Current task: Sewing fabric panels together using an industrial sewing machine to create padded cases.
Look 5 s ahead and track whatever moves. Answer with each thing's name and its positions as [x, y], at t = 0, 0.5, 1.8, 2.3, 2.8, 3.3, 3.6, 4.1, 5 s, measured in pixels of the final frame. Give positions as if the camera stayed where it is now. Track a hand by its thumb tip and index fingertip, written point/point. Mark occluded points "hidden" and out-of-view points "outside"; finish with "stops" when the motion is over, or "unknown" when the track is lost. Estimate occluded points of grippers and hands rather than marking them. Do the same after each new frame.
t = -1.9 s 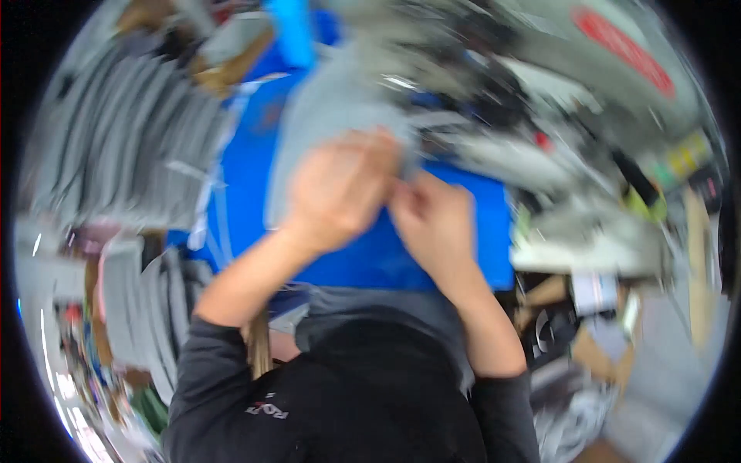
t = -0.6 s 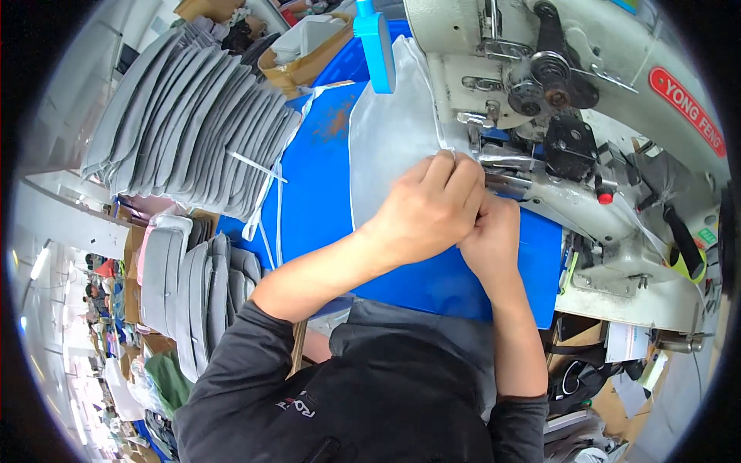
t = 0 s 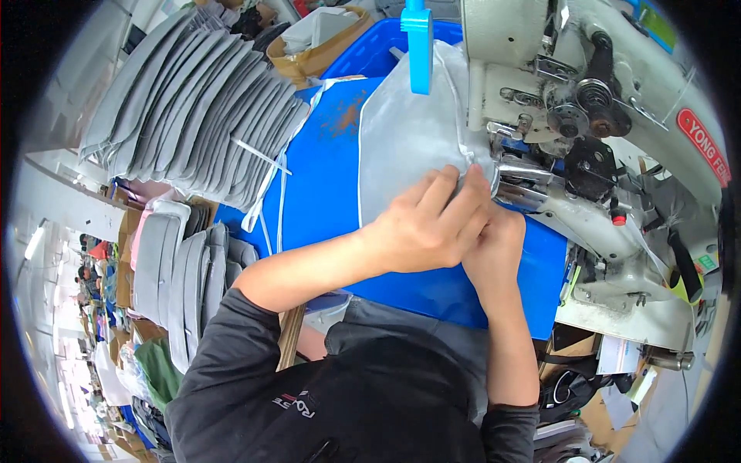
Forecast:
gray padded fabric case: [419, 141] [392, 163] [405, 240] [390, 224] [397, 212] [401, 184] [401, 170] [391, 166] [394, 158]
left hand: [459, 212]/[479, 184] [479, 217]/[478, 189] [470, 141]/[447, 137] [430, 305]/[444, 294] [460, 273]/[465, 253] [471, 237]/[480, 215] [474, 218]/[485, 194] [468, 217]/[466, 198] [466, 203]/[483, 168]
right hand: [460, 212]/[468, 221] [465, 203]/[471, 217] [484, 197]/[484, 224] [483, 195]/[489, 226] [483, 206]/[479, 234] [491, 204]/[486, 220] [494, 200]/[485, 204] [480, 220]/[474, 244] [459, 219]/[468, 225]

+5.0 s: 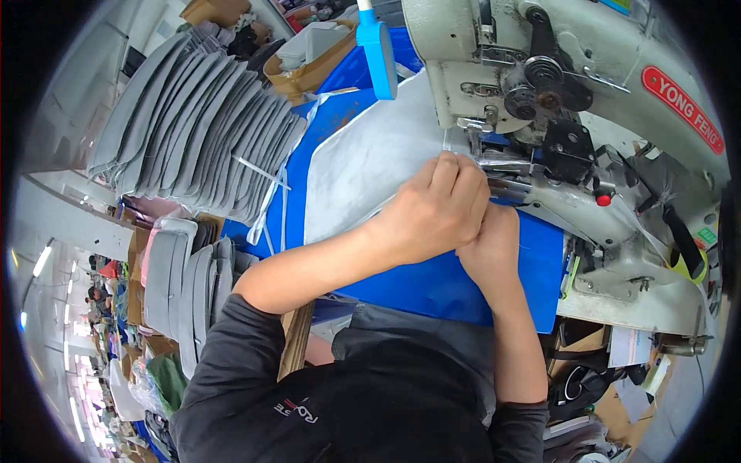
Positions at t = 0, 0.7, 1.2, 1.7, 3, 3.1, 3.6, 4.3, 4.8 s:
gray padded fabric case: [384, 164] [383, 162] [376, 174] [382, 221] [414, 275] [420, 265] [411, 245] [413, 203] [415, 178]
left hand: [456, 202]/[470, 167] [443, 200]/[458, 170] [446, 210]/[446, 181] [457, 175]/[458, 132] [462, 138]/[453, 125] [462, 145]/[431, 113] [413, 373]/[455, 352] [424, 322]/[458, 281] [434, 283]/[457, 233]
right hand: [452, 219]/[462, 224] [446, 216]/[458, 222] [448, 204]/[459, 214] [458, 204]/[469, 210] [477, 202]/[480, 186] [481, 194]/[481, 181] [469, 234]/[469, 250] [490, 197]/[485, 221] [480, 191]/[469, 202]

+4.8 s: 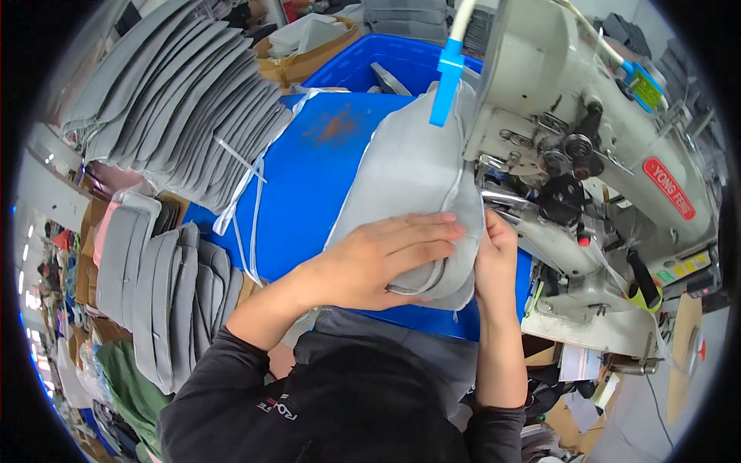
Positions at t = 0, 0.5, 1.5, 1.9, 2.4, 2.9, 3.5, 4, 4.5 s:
gray padded fabric case: [415, 194] [412, 195] [404, 170] [415, 168] [414, 162] [411, 163] [411, 168] [411, 160] [396, 179]
left hand: [421, 297]/[454, 253] [443, 281]/[458, 261] [457, 243]/[466, 219] [446, 242]/[464, 209] [454, 229]/[470, 199] [439, 234]/[459, 215] [438, 228]/[461, 200] [436, 234]/[447, 198] [456, 201]/[469, 154]
right hand: [470, 215]/[458, 224] [457, 244]/[466, 269] [469, 220]/[465, 245] [454, 236]/[458, 260] [457, 218]/[455, 236] [438, 226]/[435, 250] [430, 234]/[437, 238] [437, 221]/[438, 224] [446, 220]/[448, 232]

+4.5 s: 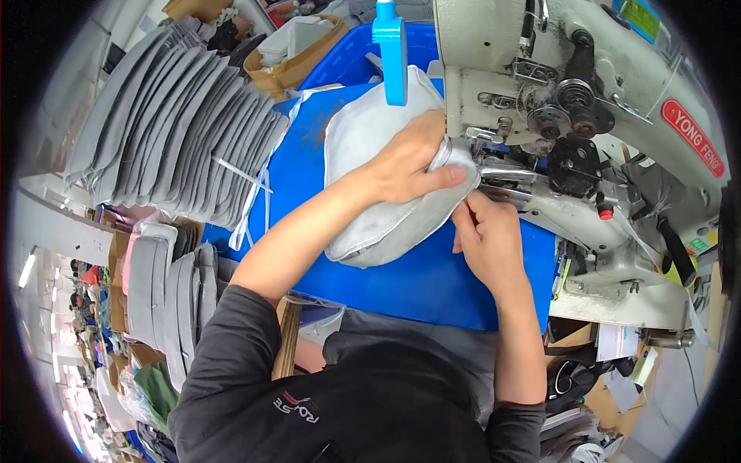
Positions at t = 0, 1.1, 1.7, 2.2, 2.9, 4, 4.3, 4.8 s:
gray padded fabric case: [394, 168] [393, 250] [396, 244] [374, 223] [389, 226] [387, 183] [376, 169] [367, 165]
left hand: [461, 183]/[469, 129] [470, 178]/[448, 145] [460, 153]/[441, 133] [432, 335]/[449, 310] [437, 289]/[454, 257] [466, 225]/[472, 197] [470, 209]/[468, 189] [468, 245]/[486, 227]
right hand: [455, 205]/[459, 217] [470, 212]/[467, 229] [476, 210]/[477, 223] [470, 224]/[467, 247] [470, 215]/[452, 234] [479, 202]/[479, 228] [483, 200]/[480, 213] [487, 215]/[479, 240]

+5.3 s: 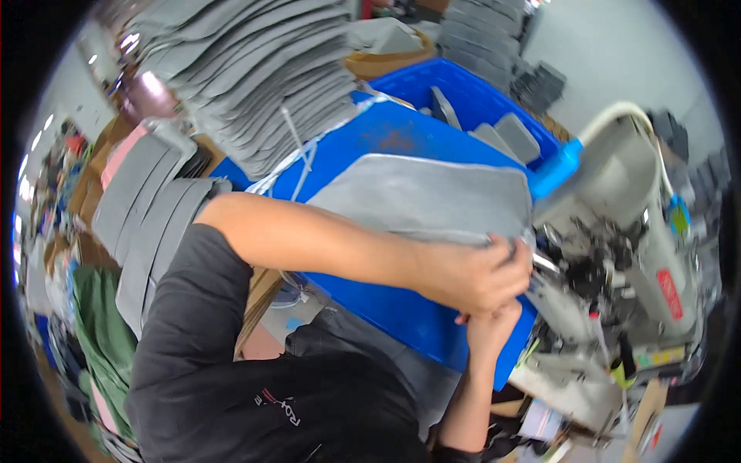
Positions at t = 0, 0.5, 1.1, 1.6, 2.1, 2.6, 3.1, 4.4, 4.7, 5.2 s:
gray padded fabric case: [431, 208] [455, 210] [445, 205] [416, 240] [404, 301] [418, 310] [425, 305] [434, 290] [430, 288] [445, 277]
left hand: [492, 294]/[513, 263] [481, 266]/[498, 254] [474, 258]/[498, 245] [487, 261]/[504, 241] [505, 241]/[490, 210] [508, 236]/[494, 211] [514, 235]/[501, 206] [521, 208]/[510, 185] [518, 203]/[509, 185] [490, 275]/[492, 213]
right hand: [474, 285]/[469, 301] [466, 280]/[470, 291] [467, 259]/[472, 268] [480, 257]/[479, 264] [500, 259]/[493, 272] [500, 274]/[508, 255] [506, 281]/[510, 261] [558, 304]/[538, 294] [594, 321]/[569, 309] [503, 288]/[500, 272]

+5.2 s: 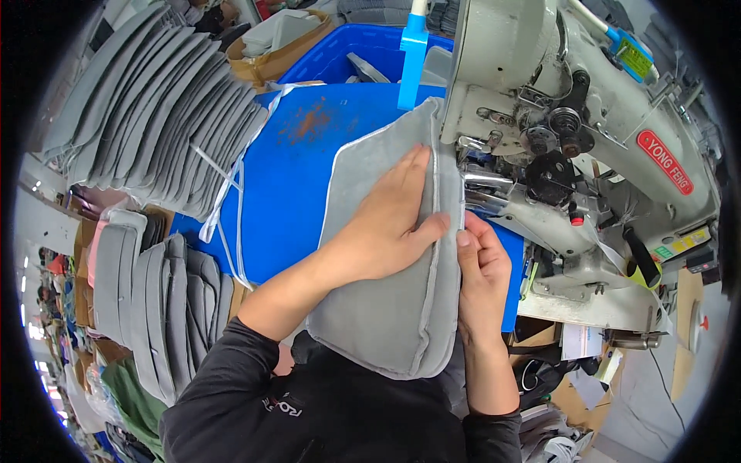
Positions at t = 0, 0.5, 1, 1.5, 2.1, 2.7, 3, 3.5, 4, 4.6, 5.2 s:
gray padded fabric case: [391, 241] [388, 210] [397, 179] [385, 143] [374, 19] hidden hidden hidden hidden hidden hidden
gray fabric zipper loop: hidden hidden hidden hidden hidden hidden hidden outside outside hidden [448, 336]
left hand: [441, 220]/[419, 152] [441, 196]/[428, 145] [447, 193]/[436, 141] [400, 198]/[398, 160] [318, 59]/[274, 27] [380, 198]/[371, 167] [373, 191]/[366, 160] unknown
right hand: [461, 230]/[453, 212] [470, 218]/[459, 202] [464, 247]/[456, 237] [435, 256]/[435, 255] [424, 255]/[430, 250] [536, 337]/[543, 331] [562, 462]/outside outside outside unknown

